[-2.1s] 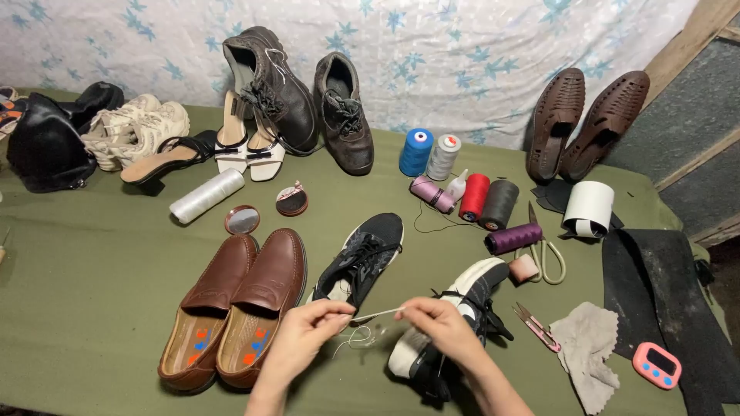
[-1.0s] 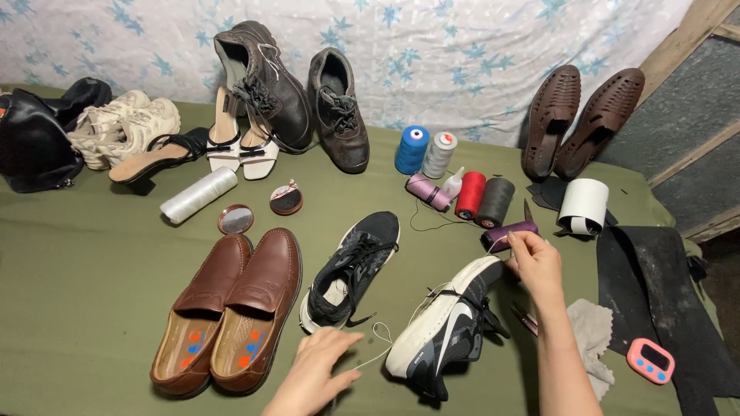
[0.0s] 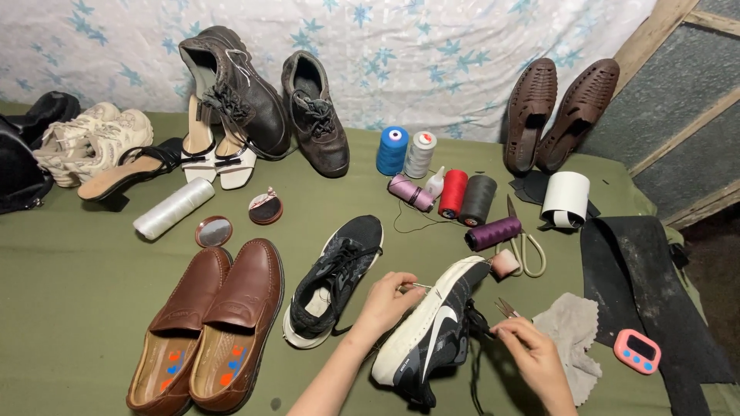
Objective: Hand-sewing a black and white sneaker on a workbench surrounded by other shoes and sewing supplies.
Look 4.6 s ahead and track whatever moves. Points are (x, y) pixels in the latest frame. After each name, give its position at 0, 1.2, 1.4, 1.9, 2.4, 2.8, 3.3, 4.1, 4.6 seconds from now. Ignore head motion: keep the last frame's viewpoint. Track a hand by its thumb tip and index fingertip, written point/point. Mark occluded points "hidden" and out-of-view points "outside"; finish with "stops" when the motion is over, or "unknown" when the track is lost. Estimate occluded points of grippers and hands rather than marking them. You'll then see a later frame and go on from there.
length of white thread: (422, 287) (437, 270) (438, 269) (427, 287) (424, 285) (415, 284) (406, 284) stops
left hand: (423, 290)/(419, 281) (414, 287)/(418, 288) (408, 285)/(413, 286) (421, 287)/(424, 291) (431, 298)/(427, 302) (422, 301)/(424, 301) (423, 302)/(431, 284) (415, 297)/(412, 302) (414, 299)/(412, 303)
right hand: (501, 332)/(493, 338) (465, 260)/(466, 258) (469, 260)/(472, 263) (434, 281)/(423, 280) (449, 280)/(450, 283) (439, 277)/(442, 279) (417, 276)/(422, 278) (467, 328)/(460, 325) (451, 341)/(441, 334)

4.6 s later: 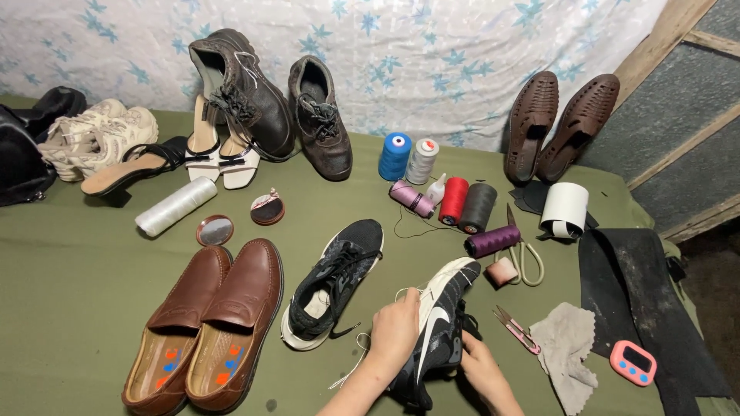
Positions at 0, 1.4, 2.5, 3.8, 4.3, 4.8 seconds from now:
black and white sneaker: (435, 330) (439, 338) (440, 345) (425, 317) (419, 324) (420, 322)
length of white thread: (407, 290) (409, 288) (411, 290) (436, 323) (417, 306) (414, 308)
wooden-handled awl: hidden hidden (475, 367) (458, 393) hidden hidden
left hand: (413, 305)/(411, 309) (421, 316)/(420, 315) (411, 313)/(418, 301) (407, 299)/(396, 316) (410, 305)/(402, 324) (406, 305)/(393, 328)
right hand: (449, 348)/(439, 341) (461, 341)/(462, 337) (467, 360)/(468, 351) (446, 357)/(443, 356) (436, 319)/(423, 301) (420, 303)/(434, 307)

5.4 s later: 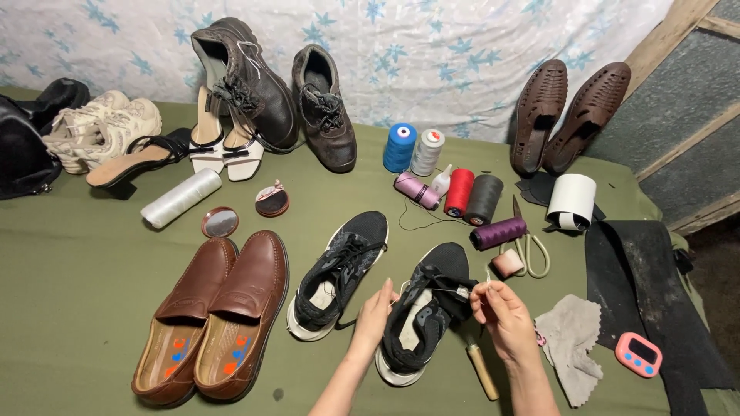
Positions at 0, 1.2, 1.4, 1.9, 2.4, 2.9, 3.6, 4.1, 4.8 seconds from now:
black and white sneaker: (423, 312) (422, 311) (422, 311) (429, 311) (428, 324) (429, 324) (429, 324) (429, 324) (452, 326)
length of white thread: (453, 290) (371, 327) (371, 330) (378, 342) stops
wooden-handled awl: (478, 362) (478, 362) (478, 362) (477, 361) (487, 357) (461, 322) (459, 319) (459, 319) (481, 345)
left hand: (387, 281)/(400, 304) (331, 364)/(332, 371) (328, 380)/(322, 367) (416, 320)/(395, 279) (401, 311)/(415, 301) (403, 302)/(407, 303) (404, 302)/(408, 302) (405, 304)/(407, 303) (430, 346)/(439, 327)
right hand: (487, 290)/(477, 292) (479, 330)/(473, 329) (495, 319)/(487, 318) (462, 385)/(481, 352) (495, 370)/(488, 344) (460, 322)/(458, 316) (460, 322)/(458, 313) (458, 321)/(454, 312) (481, 352)/(484, 340)

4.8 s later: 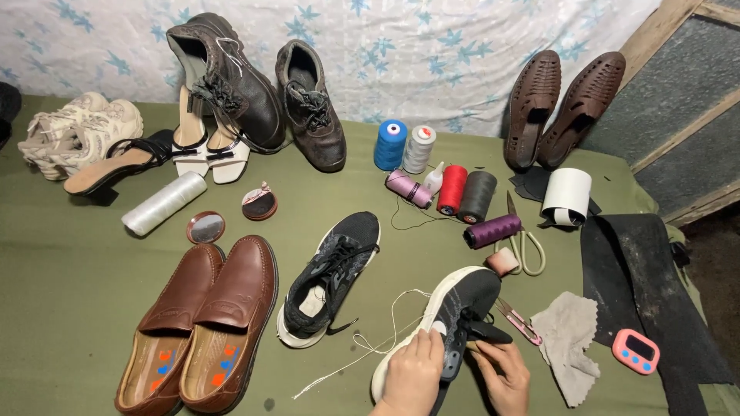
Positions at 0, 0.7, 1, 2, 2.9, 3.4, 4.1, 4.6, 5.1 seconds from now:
length of white thread: (372, 347) (372, 347) (372, 347) (409, 298) stops
left hand: (425, 351)/(433, 331) (428, 352)/(432, 331) (430, 350)/(432, 329) (426, 319)/(425, 324) (432, 329)/(435, 326) (434, 331)/(436, 325) (456, 355)/(431, 322) (441, 362)/(434, 316) (441, 346)/(431, 311)
right hand: (477, 356)/(479, 344) (478, 359)/(476, 344) (474, 356)/(474, 343) (482, 356)/(480, 341) (476, 352)/(474, 342) (476, 351)/(476, 338) (464, 342)/(465, 331) (462, 347)/(458, 340) (468, 349)/(469, 335)

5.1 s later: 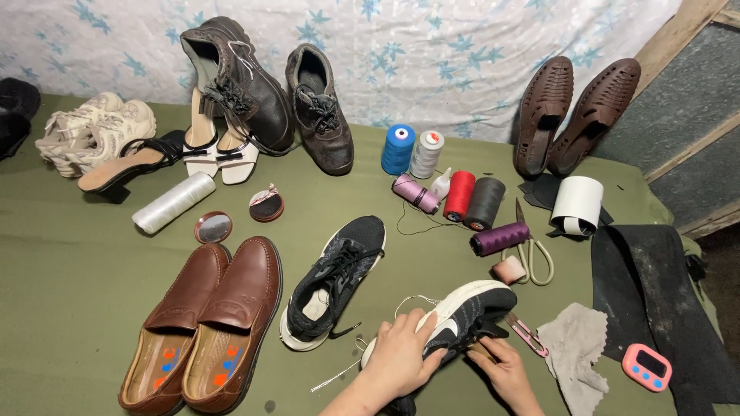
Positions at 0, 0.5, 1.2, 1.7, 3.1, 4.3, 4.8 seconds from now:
black and white sneaker: (452, 329) (451, 333) (445, 327) (426, 322) stops
length of white thread: (407, 299) (407, 299) (407, 299) (456, 320) (445, 295) (432, 302) (425, 301)
wooden-handled awl: (483, 350) (486, 349) (487, 361) (471, 383) (489, 414) stops
left hand: (443, 352)/(434, 316) (443, 351)/(436, 307) (439, 332)/(438, 308) (406, 301)/(409, 311) (400, 301)/(402, 305) (417, 306)/(425, 302) (417, 297)/(419, 297)
right hand: (471, 355)/(472, 341) (480, 349)/(483, 345) (490, 359)/(485, 343) (473, 380)/(471, 362) (437, 303)/(436, 302) stops

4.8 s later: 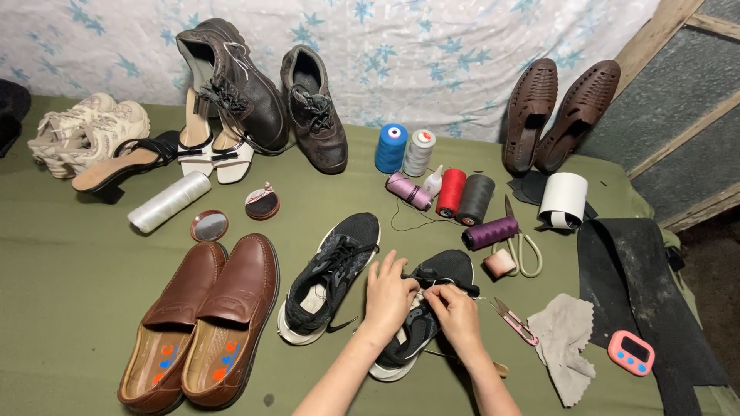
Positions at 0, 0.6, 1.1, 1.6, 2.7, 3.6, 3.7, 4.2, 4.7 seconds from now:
length of white thread: (422, 291) (434, 281) (422, 289) (425, 286) (426, 287) (427, 291) (425, 294) (423, 298) (442, 302)
left hand: (413, 290)/(415, 290) (414, 292)/(413, 290) (413, 293)/(412, 294) (414, 289)/(412, 291) (417, 295)/(412, 297) (414, 303)/(413, 305) (415, 302)/(414, 304) (421, 302)/(419, 307) (408, 304)/(423, 278)
right hand: (429, 295)/(428, 297) (432, 290)/(420, 289) (426, 288)/(425, 284) (428, 296)/(420, 288) (424, 299)/(421, 304) (431, 297)/(423, 295) (427, 305)/(424, 298) (422, 303)/(421, 302) (458, 297)/(451, 298)

